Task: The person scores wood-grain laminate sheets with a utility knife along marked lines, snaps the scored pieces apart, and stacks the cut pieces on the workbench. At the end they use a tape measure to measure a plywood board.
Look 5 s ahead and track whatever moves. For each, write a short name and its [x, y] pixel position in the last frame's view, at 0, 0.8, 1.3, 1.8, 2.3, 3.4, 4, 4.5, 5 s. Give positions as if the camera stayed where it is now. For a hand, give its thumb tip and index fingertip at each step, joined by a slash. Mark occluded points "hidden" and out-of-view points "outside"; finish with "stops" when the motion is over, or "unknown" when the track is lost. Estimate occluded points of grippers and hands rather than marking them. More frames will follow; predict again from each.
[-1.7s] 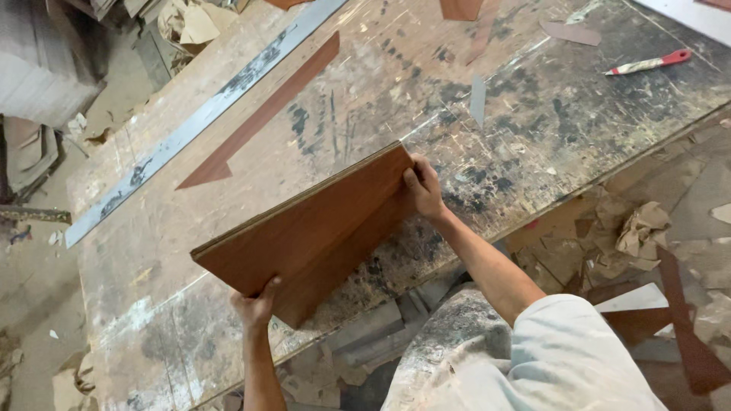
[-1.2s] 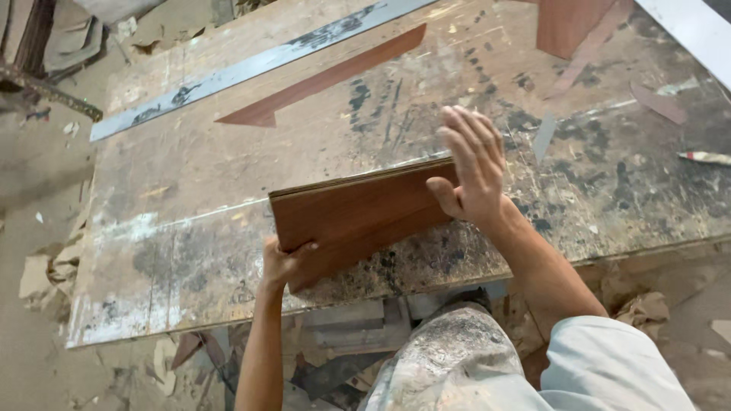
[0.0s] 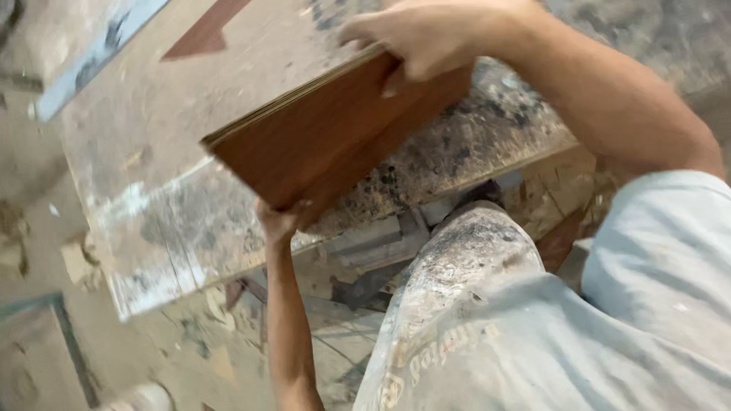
brown wood-grain laminated panel: [331, 137] [388, 244] [508, 247] [641, 250] outside outside outside outside outside
left hand: [309, 195]/[292, 183] [315, 188]/[307, 173] unknown
right hand: [391, 88]/[346, 36] [521, 254]/[515, 197] outside outside unknown

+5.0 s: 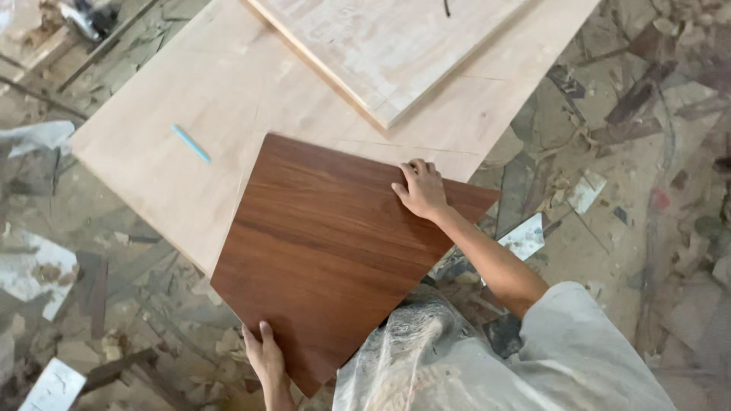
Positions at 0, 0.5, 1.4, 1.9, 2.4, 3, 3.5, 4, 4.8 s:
brown wood-grain laminated panel: [326, 245] [331, 253] [336, 234] [338, 237] [337, 238] [336, 235] [335, 239] [332, 226] [332, 226]
blue and white tape measure: outside outside outside outside outside outside outside outside [459, 125]
left hand: [262, 323]/[247, 314] [245, 332]/[236, 320] [286, 324]/[262, 319] [279, 326]/[254, 318] [280, 321]/[259, 313] [271, 327]/[254, 322] [274, 329]/[249, 324] [311, 255]/[275, 253] [447, 191]/[424, 187]
right hand: [393, 184]/[402, 164] [459, 208]/[483, 202] [459, 193]/[467, 188] [449, 197]/[460, 194] [448, 193]/[459, 190] [445, 201]/[465, 198] [456, 201]/[468, 197] [459, 64]/[474, 47] [450, 135]/[433, 133]

